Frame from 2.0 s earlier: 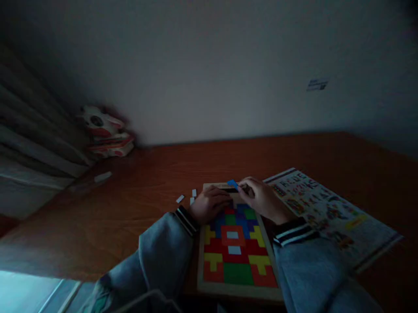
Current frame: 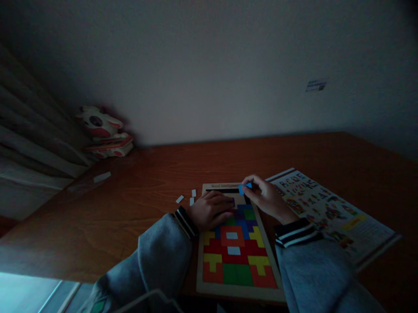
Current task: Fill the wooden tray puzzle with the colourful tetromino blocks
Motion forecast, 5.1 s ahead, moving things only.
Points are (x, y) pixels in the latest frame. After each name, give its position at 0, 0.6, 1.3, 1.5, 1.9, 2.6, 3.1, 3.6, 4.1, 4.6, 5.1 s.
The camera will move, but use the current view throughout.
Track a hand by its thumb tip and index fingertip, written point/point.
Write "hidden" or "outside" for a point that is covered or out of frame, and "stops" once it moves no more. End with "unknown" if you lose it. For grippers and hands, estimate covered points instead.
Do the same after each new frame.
blue puzzle block: (244, 187) (239, 190) (238, 192) (238, 194) (238, 192) (240, 187) (234, 190) (228, 199) (228, 198) (230, 201) (227, 196)
left hand: (231, 216)/(236, 208) (230, 211)/(234, 201) (229, 210)/(234, 204) (231, 214)/(238, 208) (231, 214)/(238, 207) (230, 212)/(235, 207) (225, 202)/(229, 200) (227, 204)/(228, 199) (228, 206)/(227, 196) (225, 201)/(226, 198) (233, 226)/(232, 212)
right hand: (244, 187)/(243, 185) (235, 198)/(234, 189) (240, 197)/(233, 189) (238, 196)/(233, 193) (237, 196)/(232, 190) (239, 189)/(235, 185) (236, 190)/(234, 188) (230, 194)/(229, 191) (232, 192)/(231, 189) (231, 191)/(230, 190) (232, 193)/(231, 193)

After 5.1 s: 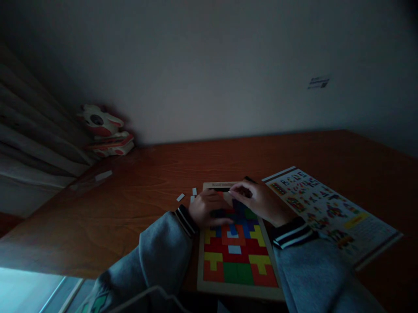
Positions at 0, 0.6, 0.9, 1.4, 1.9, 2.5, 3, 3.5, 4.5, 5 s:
blue puzzle block: (227, 195) (225, 190) (220, 188) (221, 189) (221, 190) (217, 190) (227, 201) (229, 202) hidden hidden
purple puzzle block: hidden (237, 191) (238, 198) (238, 200) (241, 187) (246, 182) (244, 183) (240, 187) (234, 203) (222, 210)
left hand: (233, 224)/(232, 210) (226, 206)/(227, 195) (220, 196)/(221, 189) (216, 197)/(221, 189) (219, 194)/(220, 187) (218, 192)/(218, 188) (226, 206)/(232, 201) (228, 207)/(230, 204) (227, 207)/(230, 203) (228, 211)/(232, 203)
right hand: (232, 192)/(231, 192) (235, 187)/(231, 189) (232, 203)/(234, 197) (232, 205)/(234, 200) (238, 186)/(236, 185) (241, 182)/(239, 181) (240, 183)/(238, 182) (237, 187)/(239, 188) (234, 199)/(231, 196) (251, 181)/(253, 180)

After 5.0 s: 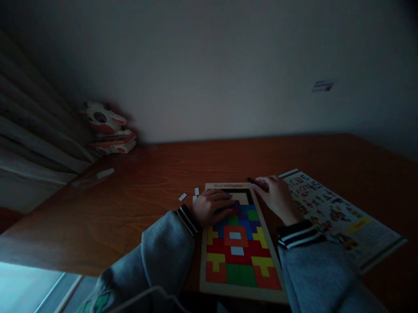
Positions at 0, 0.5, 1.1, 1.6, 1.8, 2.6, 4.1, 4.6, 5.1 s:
black puzzle block: (254, 182) (253, 182) (250, 183) (228, 209) (228, 211) (243, 214) stops
left hand: (231, 211)/(235, 203) (226, 222)/(230, 216) (221, 228)/(225, 223) (220, 226)/(225, 223) (220, 225)/(225, 222) (219, 225)/(224, 221) (187, 196)/(191, 193) (217, 196)/(215, 189) (225, 205)/(225, 200)
right hand: (253, 182)/(255, 181) (257, 184)/(253, 184) (258, 187)/(254, 185) (241, 214)/(233, 211) (239, 217)/(231, 209) (238, 223)/(236, 202) (245, 230)/(240, 227) (237, 214)/(232, 201) (232, 208)/(229, 204)

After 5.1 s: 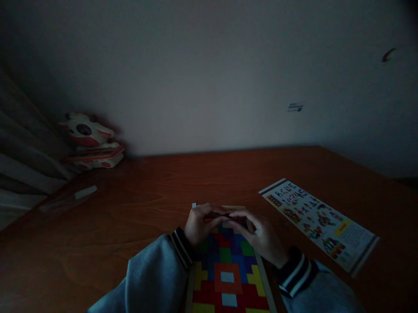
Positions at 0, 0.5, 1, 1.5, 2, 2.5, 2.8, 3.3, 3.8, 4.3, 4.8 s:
small white rectangular block: (194, 205) (194, 205) (194, 207) hidden hidden hidden hidden (195, 201) (211, 201) (229, 201) (216, 190)
small white rectangular block: hidden hidden hidden hidden hidden hidden hidden hidden hidden (233, 199) (227, 184)
left hand: (227, 220)/(225, 214) (221, 212)/(223, 212) (200, 208)/(205, 203) (192, 219)/(196, 211) (191, 222)/(193, 220) (190, 211)/(192, 211) (191, 214)/(194, 211) (196, 207)/(197, 199) (224, 213)/(225, 203) (219, 219)/(223, 205) (206, 206)/(210, 202)
right hand: (233, 223)/(230, 218) (231, 224)/(229, 224) (237, 225)/(231, 219) (242, 220)/(238, 215) (244, 218)/(240, 214) (245, 219)/(240, 214) (243, 220)/(240, 217) (245, 214)/(242, 208) (224, 204)/(221, 200) (234, 202)/(233, 199) (226, 187)/(226, 186)

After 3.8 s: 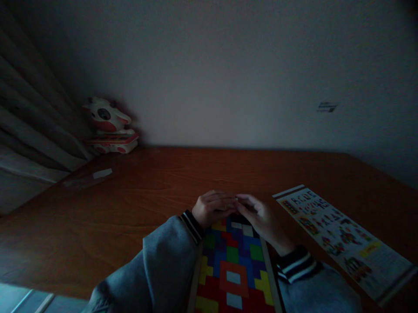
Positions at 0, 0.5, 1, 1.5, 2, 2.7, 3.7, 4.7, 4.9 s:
small white rectangular block: (222, 198) (241, 200) (227, 187) (227, 187) (227, 187) (227, 187) (230, 186) (235, 206) (236, 201)
small white rectangular block: hidden (245, 199) (240, 183) (234, 207) (234, 210) stops
left hand: (235, 212)/(237, 202) (228, 217)/(234, 203) (215, 202)/(219, 199) stops
right hand: (236, 203)/(232, 198) (246, 202)/(245, 199) (239, 186)/(238, 184) (231, 201)/(229, 204) (236, 205)/(232, 193) (235, 212)/(225, 192) (230, 193)/(225, 192) (235, 203)/(232, 203) (238, 198)/(235, 199)

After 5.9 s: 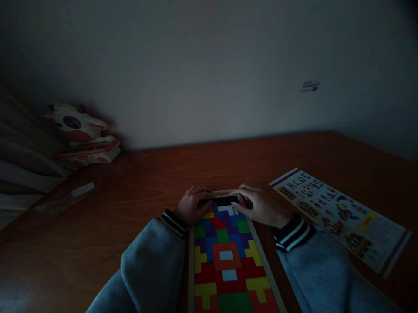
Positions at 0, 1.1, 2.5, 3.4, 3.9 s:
wooden puzzle tray: (226, 256) (226, 256) (228, 238) (227, 235) (226, 233)
left hand: (211, 202)/(216, 198) (211, 202)/(216, 198) (206, 195)/(209, 191) (214, 221)/(215, 200) (199, 206)/(201, 200)
right hand: (234, 203)/(230, 198) (237, 206)/(225, 198) (236, 196)/(234, 189) (231, 203)/(231, 186) (238, 213)/(237, 191)

